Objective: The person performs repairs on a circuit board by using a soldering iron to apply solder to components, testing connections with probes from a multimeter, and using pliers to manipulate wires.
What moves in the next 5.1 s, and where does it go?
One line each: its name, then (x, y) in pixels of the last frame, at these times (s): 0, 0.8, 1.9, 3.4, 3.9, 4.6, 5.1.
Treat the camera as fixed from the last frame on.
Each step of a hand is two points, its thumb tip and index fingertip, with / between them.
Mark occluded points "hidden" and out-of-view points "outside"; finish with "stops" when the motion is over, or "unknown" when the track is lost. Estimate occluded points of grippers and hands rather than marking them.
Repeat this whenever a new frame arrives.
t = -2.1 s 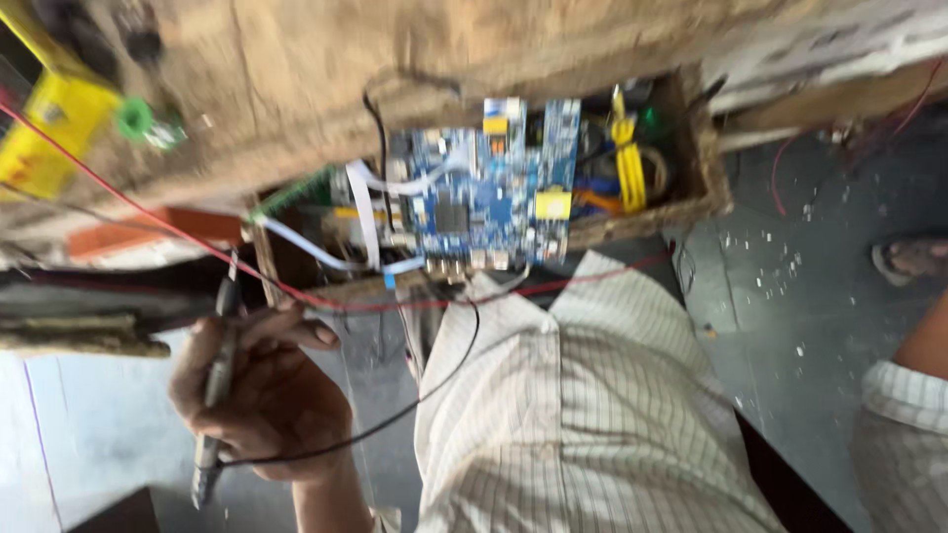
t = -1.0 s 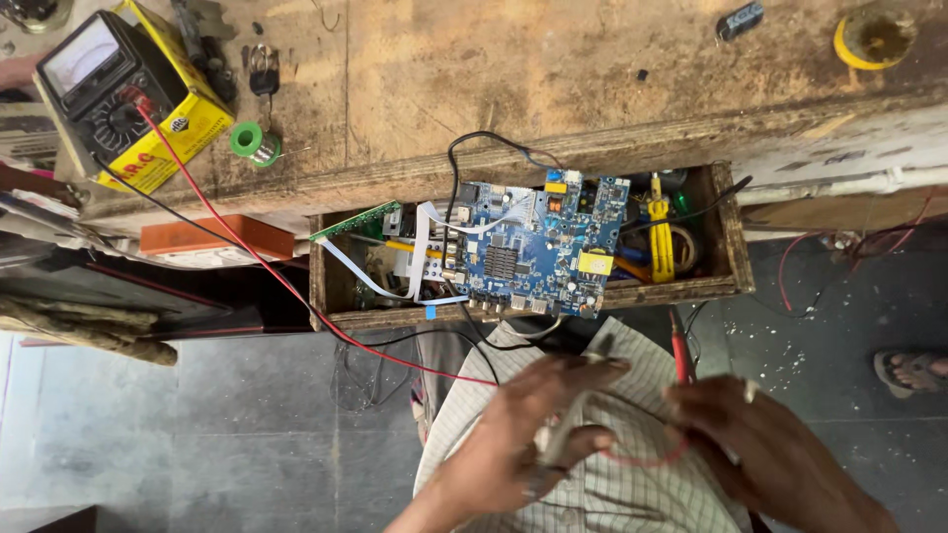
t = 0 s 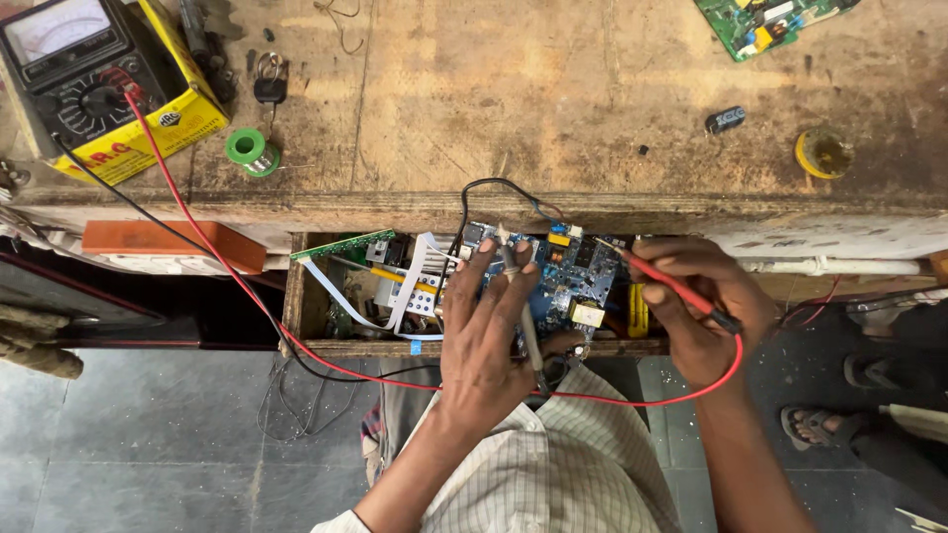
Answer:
grey multimeter probe with black lead: (521, 308) (522, 313) (521, 328) (511, 325) (514, 325) (524, 337) (519, 336)
red multimeter probe: (674, 286) (646, 279) (658, 276) (664, 269) (662, 272) (675, 255) (669, 253)
left hand: (573, 337)/(528, 266) (578, 331)/(531, 264) (554, 325)/(539, 283) (555, 298)/(549, 282) (557, 298)/(554, 283) (559, 316)/(566, 306) (550, 319)/(554, 306)
right hand: (654, 285)/(662, 265) (600, 281)/(612, 260) (603, 274)/(612, 261) (617, 269)/(627, 256) (613, 273)/(625, 259) (629, 262)/(632, 255) (620, 258)/(625, 254)

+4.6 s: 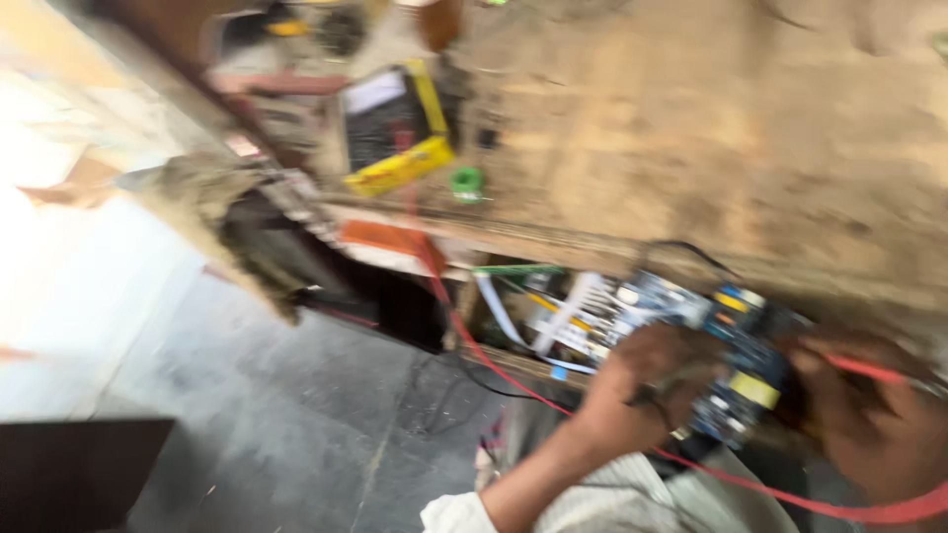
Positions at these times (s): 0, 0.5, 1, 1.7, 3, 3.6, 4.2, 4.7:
blue circuit board: (708, 338) (708, 338) (708, 338) (708, 338) (708, 338) (690, 348) (678, 328) (675, 329)
grey multimeter probe with black lead: (667, 388) (662, 385) (669, 361) (675, 351) (691, 352) (556, 362) (569, 316) (615, 275)
red multimeter probe: (871, 370) (858, 371) (872, 371) (859, 367) (857, 372) (921, 362) (883, 375) (801, 408)
left hand: (710, 381)/(721, 372) (699, 380)/(708, 368) (728, 370)/(724, 347) (725, 358)/(725, 338) (728, 365)/(722, 352) (604, 347)/(580, 309) (605, 287)/(584, 253) (639, 261)/(638, 227)
right hand: (806, 361)/(811, 354) (795, 353)/(802, 351) (795, 360)/(807, 351) (778, 358)/(798, 349) (795, 353)/(802, 344) (871, 341)/(868, 309) (804, 363)/(815, 349) (743, 411)/(751, 388)

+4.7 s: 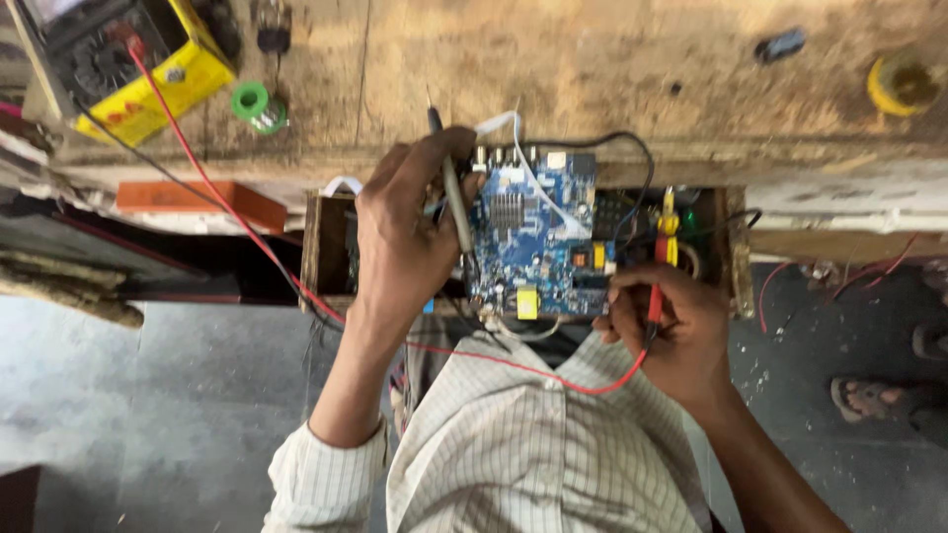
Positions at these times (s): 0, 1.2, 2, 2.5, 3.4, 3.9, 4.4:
grey multimeter probe with black lead: (455, 195) (491, 399) (468, 330) (453, 338) (511, 340) stops
red multimeter probe: (656, 289) (655, 361) (674, 346) (667, 355) stops
left hand: (477, 173)/(464, 132) (536, 370)/(541, 333) (506, 330)/(509, 317) (496, 340)/(497, 320) (539, 346)/(546, 313) (539, 344)/(541, 316) (537, 341)/(534, 322)
right hand: (613, 301)/(615, 277) (636, 421)/(609, 366) (661, 386)/(655, 339) (902, 313)/(901, 298) outside outside outside

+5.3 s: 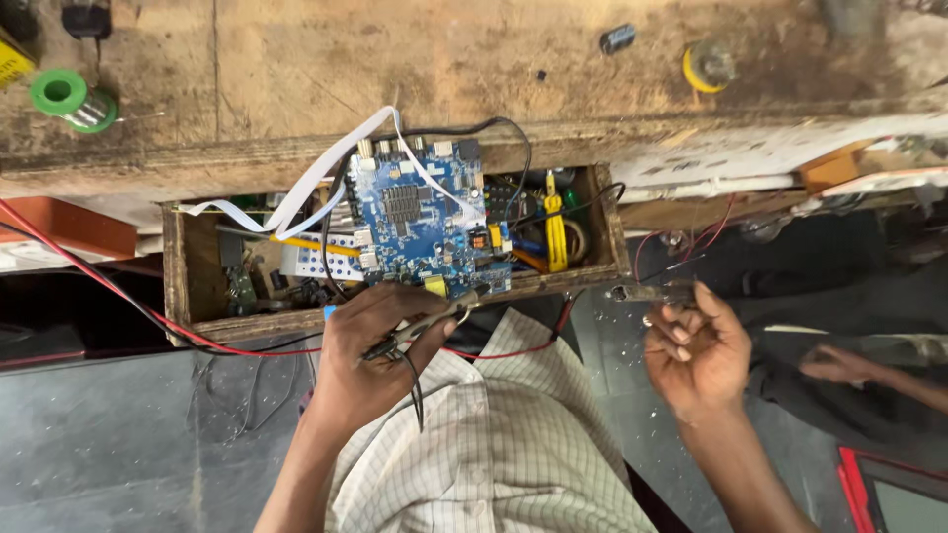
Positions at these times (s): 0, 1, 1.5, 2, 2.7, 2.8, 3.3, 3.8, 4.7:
soldering iron with black handle: (674, 295) (708, 271) (901, 149) (888, 79) (854, 104) (849, 104) (848, 108) (852, 106) (793, 74)
right hand: (709, 290)/(691, 299) (753, 269)/(734, 290) (937, 159)/(924, 166) (922, 94)/(915, 100) (887, 106)/(878, 133) (888, 109)/(875, 133) (892, 120)/(873, 138) (899, 115)/(891, 114) (826, 68)/(828, 84)

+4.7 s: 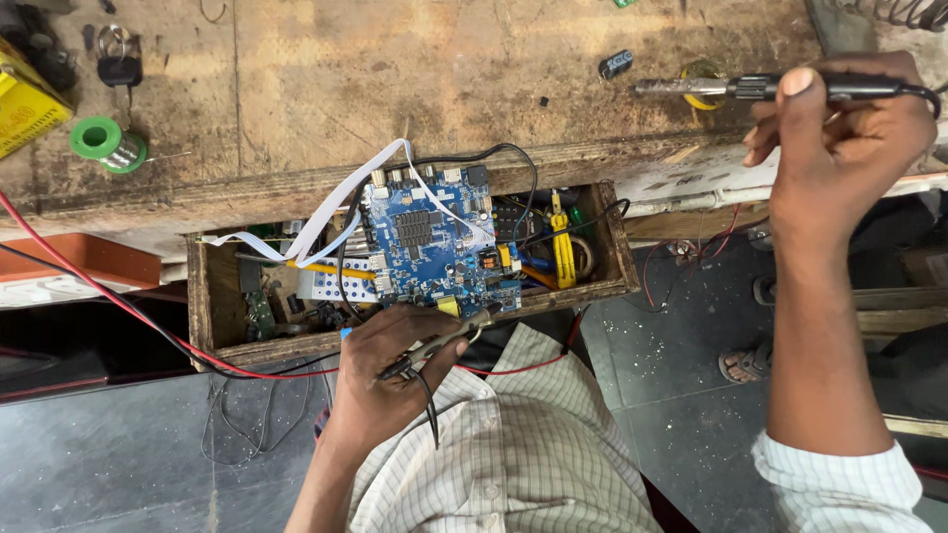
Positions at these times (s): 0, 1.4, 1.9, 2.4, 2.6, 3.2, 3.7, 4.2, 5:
soldering iron with black handle: (770, 87) hidden (630, 377) (619, 372) (610, 375) (607, 369) (592, 379) (590, 379) (601, 374)
left hand: (460, 346)/(451, 326) (454, 347)/(447, 335) (430, 360)/(445, 338) (445, 354)/(450, 329) (441, 351)/(447, 326) (424, 362)/(447, 329) (433, 355)/(448, 328) stops

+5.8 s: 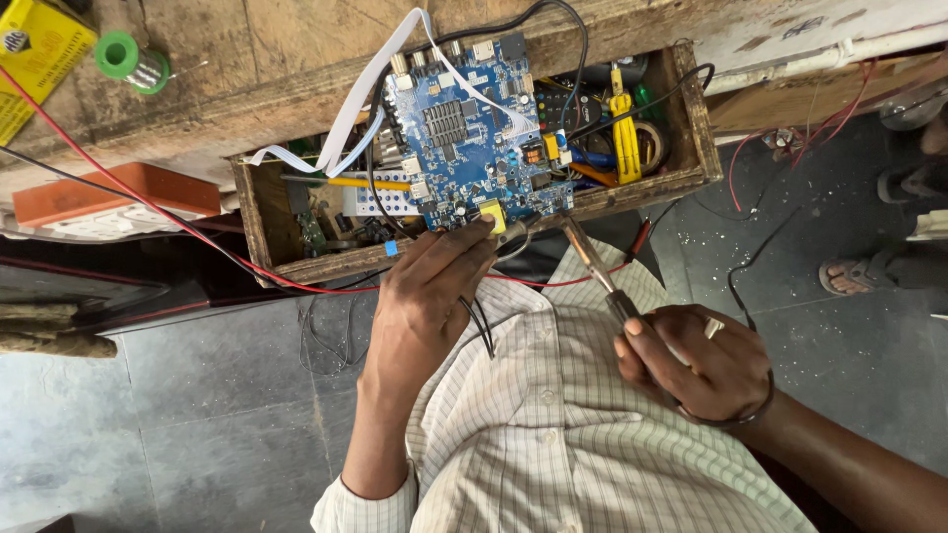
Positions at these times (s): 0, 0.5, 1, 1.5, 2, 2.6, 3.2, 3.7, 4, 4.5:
blue circuit board: (474, 136) (473, 132) (473, 131) (473, 132) (467, 133) (462, 131) (487, 165) (510, 168) (496, 170) (473, 174)
grey multimeter probe with black lead: (486, 249) (485, 247) (487, 246) (488, 246) (493, 248) (483, 235) (506, 233) (496, 263) (475, 272) (485, 264)
soldering iron with black handle: (627, 311) (622, 310) (623, 310) (625, 310) (614, 294) (630, 289) (680, 306) (684, 338) (682, 332) (670, 334)
left hand: (484, 267)/(492, 241) (482, 267)/(490, 238) (474, 272)/(492, 239) (480, 269)/(491, 238) (485, 265)/(497, 237) (492, 236)/(486, 209) (520, 233)/(517, 212) (520, 265)/(510, 238) (502, 281)/(493, 253) (512, 271)/(501, 247)
right hand: (619, 338)/(628, 319) (610, 333)/(611, 318) (611, 333)/(618, 322) (614, 332)/(616, 321) (604, 323)/(602, 304) (621, 320)/(624, 297) (669, 339)/(677, 314) (684, 360)/(698, 334) (683, 354)/(696, 329) (671, 353)/(684, 330)

